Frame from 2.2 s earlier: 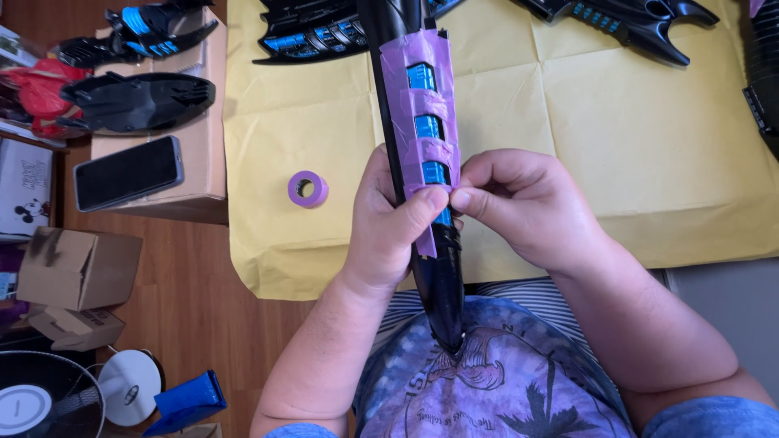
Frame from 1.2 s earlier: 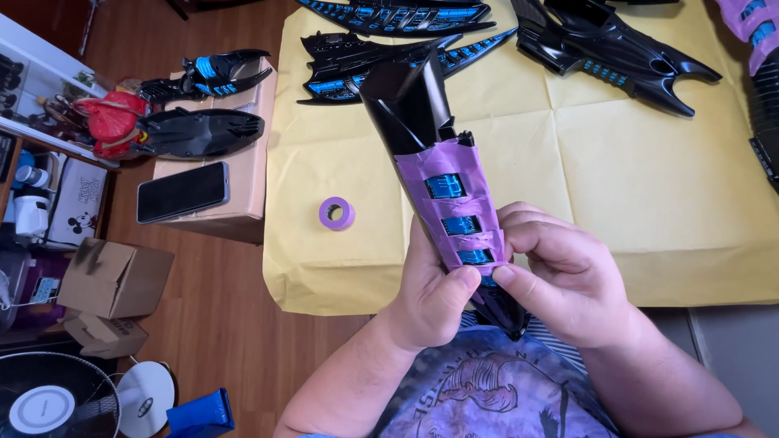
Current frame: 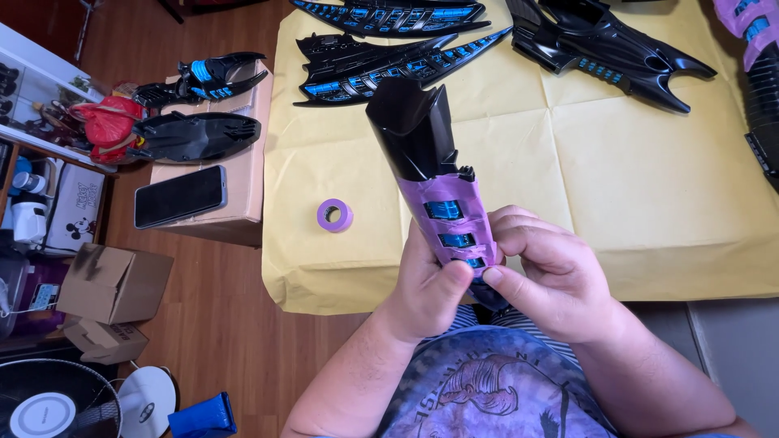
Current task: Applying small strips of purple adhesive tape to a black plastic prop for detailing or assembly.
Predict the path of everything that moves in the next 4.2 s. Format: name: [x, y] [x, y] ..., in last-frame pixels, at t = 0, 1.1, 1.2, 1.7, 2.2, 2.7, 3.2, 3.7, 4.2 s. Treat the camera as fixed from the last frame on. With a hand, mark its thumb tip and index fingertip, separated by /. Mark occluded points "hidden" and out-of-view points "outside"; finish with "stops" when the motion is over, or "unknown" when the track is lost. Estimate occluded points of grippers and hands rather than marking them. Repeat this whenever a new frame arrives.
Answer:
long black plastic prop with purple tape: [448, 225] [444, 217] [440, 217] [430, 233] [435, 238] [452, 238] [458, 208] [470, 186] [458, 183]
purple tape roll: [335, 215] [335, 215] [335, 215] [335, 215] [335, 215] [335, 215] [335, 215] [332, 214] [388, 245]
left hand: [465, 264]/[481, 234] [464, 256]/[440, 202] [464, 256]/[439, 201] [461, 271]/[421, 205] [457, 281]/[438, 219] [444, 243]/[438, 204] [435, 191]/[439, 172] [339, 234]/[328, 218] [402, 261]/[392, 255]
right hand: [486, 273]/[489, 266] [490, 247]/[491, 253] [490, 244]/[491, 253] [483, 257]/[489, 266] [481, 264]/[498, 248] [476, 256]/[483, 222] [464, 258]/[475, 176] [465, 191]/[454, 137] [406, 253]/[403, 233]

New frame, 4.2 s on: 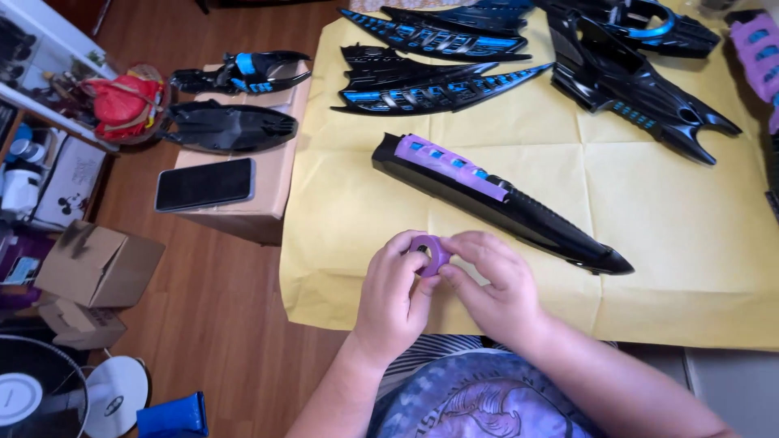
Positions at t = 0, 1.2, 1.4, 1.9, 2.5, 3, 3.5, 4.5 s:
long black plastic prop with purple tape: [499, 203] [499, 203] [499, 203] [501, 211] [581, 304] [522, 297] [522, 285] [490, 258]
purple tape roll: [426, 255] [440, 271] [373, 228] [364, 216] stops
small purple tape strip: hidden hidden hidden hidden [616, 274] [531, 255] [527, 233] [514, 281]
left hand: [439, 272]/[428, 266] [457, 279]/[443, 283] [384, 231]/[376, 240] [471, 234]/[420, 193] [460, 291]/[516, 265] [506, 329]/[521, 285] [528, 348]/[516, 281] [525, 322]/[498, 265]
right hand: [440, 266]/[441, 246] [462, 286]/[463, 291] [484, 287]/[487, 266] [522, 243]/[542, 201] [618, 282]/[604, 251] [535, 257]/[527, 259] [537, 247]/[532, 236] [519, 283]/[523, 281]

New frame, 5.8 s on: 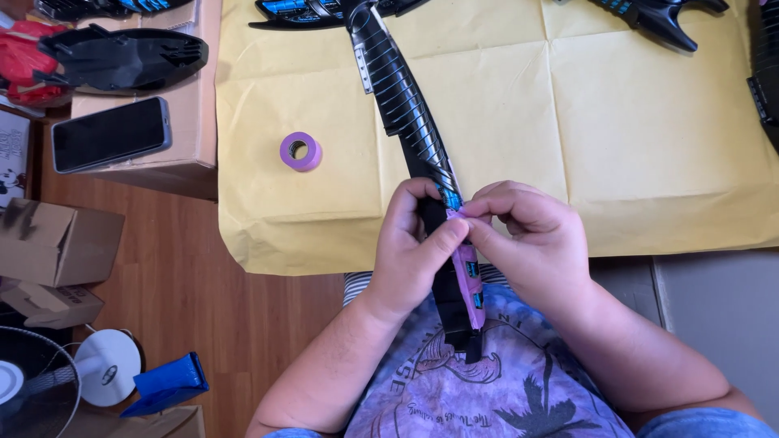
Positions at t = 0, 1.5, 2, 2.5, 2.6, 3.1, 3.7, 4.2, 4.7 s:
long black plastic prop with purple tape: [438, 195] [436, 197] [446, 204] [450, 201] [450, 199] [436, 208] [453, 217] [463, 213] [460, 212]
small purple tape strip: [458, 217] [456, 206] [460, 214] [462, 216] [463, 219] [473, 269] stops
left hand: [462, 222]/[442, 194] [446, 197]/[444, 193] [448, 204]/[456, 192] [449, 203]/[464, 196] [451, 206]/[464, 190] [481, 282]/[476, 213] [484, 281]/[476, 226] [486, 280]/[482, 214] [480, 275]/[484, 227]
right hand: [461, 219]/[466, 214] [466, 212]/[483, 165] [472, 221]/[489, 183] [469, 227]/[478, 179] [469, 229]/[482, 180] [506, 275]/[500, 266] [495, 270]/[486, 271] [488, 271]/[481, 266] [489, 279]/[503, 254]

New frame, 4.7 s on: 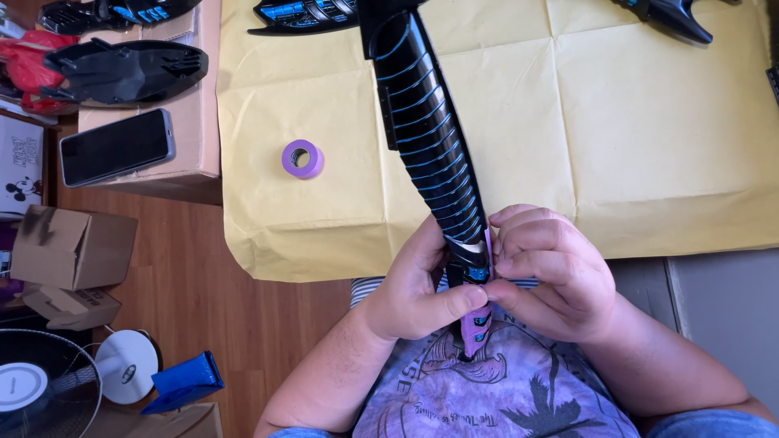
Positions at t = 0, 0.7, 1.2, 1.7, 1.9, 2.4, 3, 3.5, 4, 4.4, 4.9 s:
long black plastic prop with purple tape: [460, 225] [449, 234] [443, 238] [443, 230] [440, 228] [438, 225] [442, 226] [445, 226] [437, 233] [442, 230] [440, 224]
left hand: [481, 291]/[485, 240] [466, 288]/[489, 249] [472, 292]/[490, 247] [463, 282]/[483, 243] [456, 277]/[477, 237] [453, 272]/[467, 225] [459, 273]/[470, 228] [479, 290]/[474, 246] [472, 285]/[472, 264] [472, 281]/[476, 253] [469, 276]/[474, 233]
right hand: [490, 293]/[504, 269] [491, 292]/[492, 284] [491, 287]/[491, 285] [487, 277]/[489, 277] [489, 278]/[487, 274] [484, 278]/[483, 252] [479, 273]/[482, 273] [479, 276]/[482, 273] [477, 283]/[480, 280] [480, 275]/[492, 264] [476, 265]/[487, 256]

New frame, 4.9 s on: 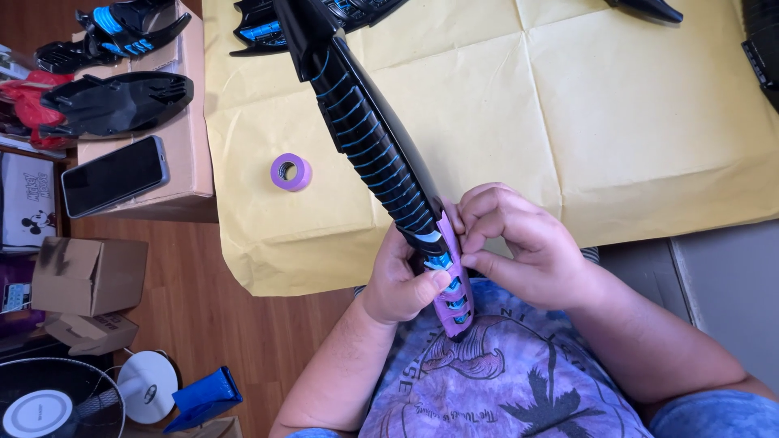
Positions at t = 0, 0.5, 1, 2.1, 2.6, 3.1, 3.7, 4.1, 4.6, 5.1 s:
long black plastic prop with purple tape: [420, 225] [424, 218] [431, 222] [402, 213] [419, 177] [381, 158] [420, 104] [393, 124] [418, 140] [418, 140]
purple tape roll: [291, 172] [291, 172] [291, 172] [291, 172] [291, 172] [291, 172] [286, 177] [323, 218] [383, 217] [383, 199]
left hand: [450, 274]/[454, 231] [445, 263]/[448, 218] [466, 288]/[459, 262] [495, 292]/[476, 284] [428, 220]/[444, 182] [389, 198]/[403, 156] [290, 197]/[277, 185] [336, 239]/[324, 230] [408, 244]/[385, 227] [408, 221]/[388, 212]
right hand: [459, 262]/[468, 253] [452, 262]/[461, 237] [463, 271]/[479, 242] [483, 277]/[500, 243] [472, 227]/[477, 201] [444, 259]/[454, 165] [510, 109]/[487, 52] [470, 171]/[467, 90] [408, 221]/[406, 210] [403, 202]/[406, 203]

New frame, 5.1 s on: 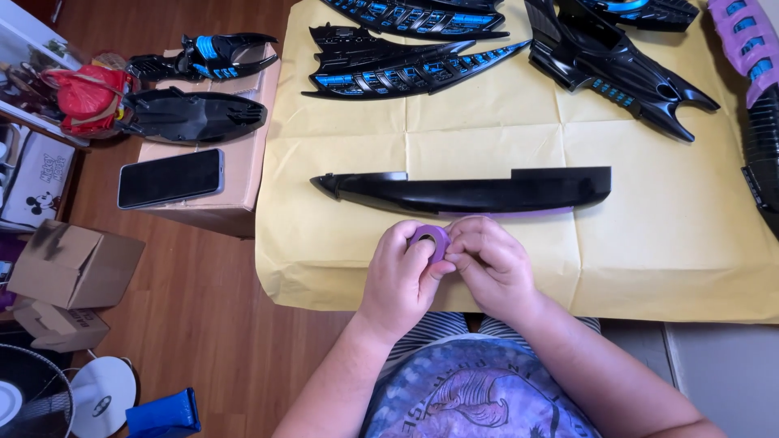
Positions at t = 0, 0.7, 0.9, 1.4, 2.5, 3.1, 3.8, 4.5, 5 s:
long black plastic prop with purple tape: [469, 195] [469, 195] [469, 195] [469, 195] [472, 207] [522, 111] [491, 212] [473, 249] [481, 252]
purple tape roll: [430, 243] [431, 242] [437, 244] [425, 249] hidden hidden [354, 230] stops
small purple tape strip: hidden hidden hidden hidden [492, 205] [658, 210] [564, 240] [515, 239] [511, 235]
left hand: [452, 267]/[430, 255] [456, 266]/[435, 249] [460, 269]/[438, 252] [441, 258]/[423, 266] [402, 228]/[387, 194] [471, 206]/[465, 145] [502, 296]/[484, 249] [479, 304]/[474, 269] [484, 304]/[474, 273]
right hand: [447, 249]/[450, 251] [451, 241]/[451, 242] [464, 238]/[462, 246] [469, 249]/[463, 241] [495, 230]/[497, 206] [653, 218]/[668, 215] [566, 240]/[576, 226] [520, 236]/[524, 230] [514, 230]/[521, 224]

